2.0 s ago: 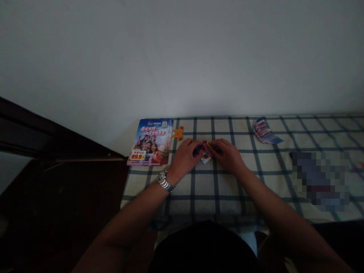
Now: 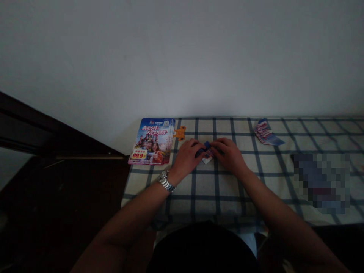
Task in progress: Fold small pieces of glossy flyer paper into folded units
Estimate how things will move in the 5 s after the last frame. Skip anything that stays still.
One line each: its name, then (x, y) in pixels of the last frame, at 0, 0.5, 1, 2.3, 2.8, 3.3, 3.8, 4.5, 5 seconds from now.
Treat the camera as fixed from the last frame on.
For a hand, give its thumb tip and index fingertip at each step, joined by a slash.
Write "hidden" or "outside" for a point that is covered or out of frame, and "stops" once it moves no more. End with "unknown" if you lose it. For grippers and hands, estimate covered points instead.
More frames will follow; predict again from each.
left hand: (205, 153)/(206, 150) (205, 154)/(207, 147) (205, 153)/(208, 147) (205, 150)/(206, 146) (206, 149)/(205, 145) (203, 145)/(201, 147) (202, 143)/(200, 147) (206, 148)/(204, 148) (204, 148)/(200, 151)
right hand: (213, 149)/(209, 145) (213, 149)/(211, 147) (213, 149)/(212, 145) (213, 149)/(213, 148) (215, 147)/(216, 148) (216, 146)/(217, 147) (216, 146)/(218, 148) (220, 143)/(222, 145) (219, 144)/(220, 145)

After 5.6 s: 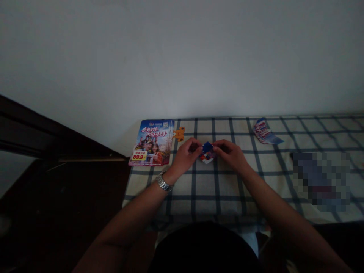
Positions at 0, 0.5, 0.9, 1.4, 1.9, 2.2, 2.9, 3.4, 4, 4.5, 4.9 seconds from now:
small folded glossy flyer paper: (208, 152) (208, 152) (206, 156) (206, 152) (206, 152) (207, 154) (208, 156) (208, 157) (207, 156) (207, 164) (206, 163)
left hand: (203, 148)/(201, 147) (205, 151)/(205, 143) (205, 149)/(204, 149) (203, 147)/(201, 147) (204, 147)/(201, 147) (204, 147)/(201, 148) (204, 148)/(201, 149) (204, 150)/(203, 150) (205, 149)/(202, 152) (208, 153)/(208, 153) (205, 150)/(204, 152)
right hand: (213, 149)/(212, 147) (213, 150)/(214, 150) (211, 152)/(211, 151) (213, 150)/(212, 149) (214, 150)/(213, 150) (214, 149)/(213, 150) (214, 148)/(212, 150) (212, 151)/(212, 155) (212, 151)/(209, 152) (209, 157)/(208, 161) (210, 155)/(208, 160)

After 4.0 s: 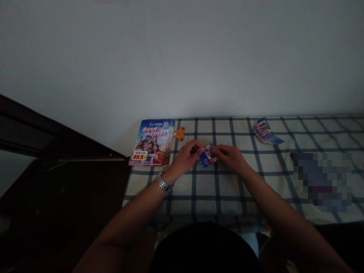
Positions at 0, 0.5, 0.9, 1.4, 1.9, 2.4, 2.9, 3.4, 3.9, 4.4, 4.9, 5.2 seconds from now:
small folded glossy flyer paper: (207, 156) (207, 164) (206, 163) (207, 165) (206, 164) (204, 160) (206, 163) (205, 156) (205, 155) (208, 152) stops
left hand: (205, 149)/(202, 152) (209, 153)/(208, 153) (205, 150)/(204, 152) (207, 156)/(207, 156) (206, 153)/(205, 155) (205, 151)/(204, 152) (209, 155)/(207, 156) (204, 148)/(201, 149) (204, 148)/(202, 149) (202, 152)/(205, 148) (200, 160)/(211, 156) (202, 161)/(210, 157)
right hand: (212, 151)/(209, 152) (210, 157)/(208, 161) (210, 155)/(208, 161) (209, 157)/(207, 162) (211, 157)/(209, 162) (212, 152)/(211, 158) (212, 154)/(211, 160) (210, 155)/(209, 160) (211, 155)/(209, 158) (214, 150)/(213, 148) (215, 148)/(214, 144) (214, 159)/(210, 154)

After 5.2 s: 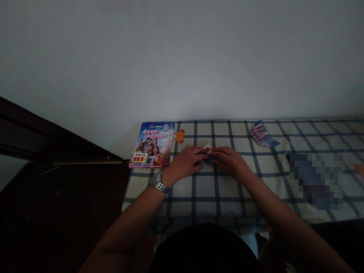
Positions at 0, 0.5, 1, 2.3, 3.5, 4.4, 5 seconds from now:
left hand: (202, 163)/(209, 159) (206, 164)/(209, 161) (207, 162)/(209, 160) (202, 154)/(199, 155) (204, 152)/(202, 149) (207, 154)/(205, 153) (204, 149)/(202, 151)
right hand: (214, 160)/(209, 155) (215, 165)/(210, 161) (216, 165)/(210, 161) (211, 150)/(209, 147) (210, 149)/(213, 145) (209, 152)/(209, 154) (213, 148)/(214, 151)

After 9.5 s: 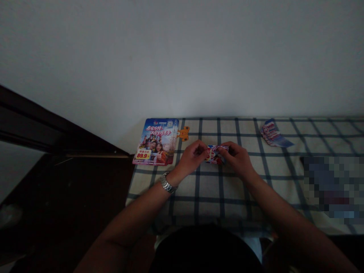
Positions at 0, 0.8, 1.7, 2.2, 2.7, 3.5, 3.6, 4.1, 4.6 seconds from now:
right hand: (219, 149)/(219, 150) (220, 148)/(219, 147) (222, 147)/(220, 147) (217, 149)/(217, 153) (216, 150)/(216, 154) (219, 148)/(217, 151) (219, 148)/(217, 151) (213, 153)/(213, 154) (215, 153)/(217, 156)

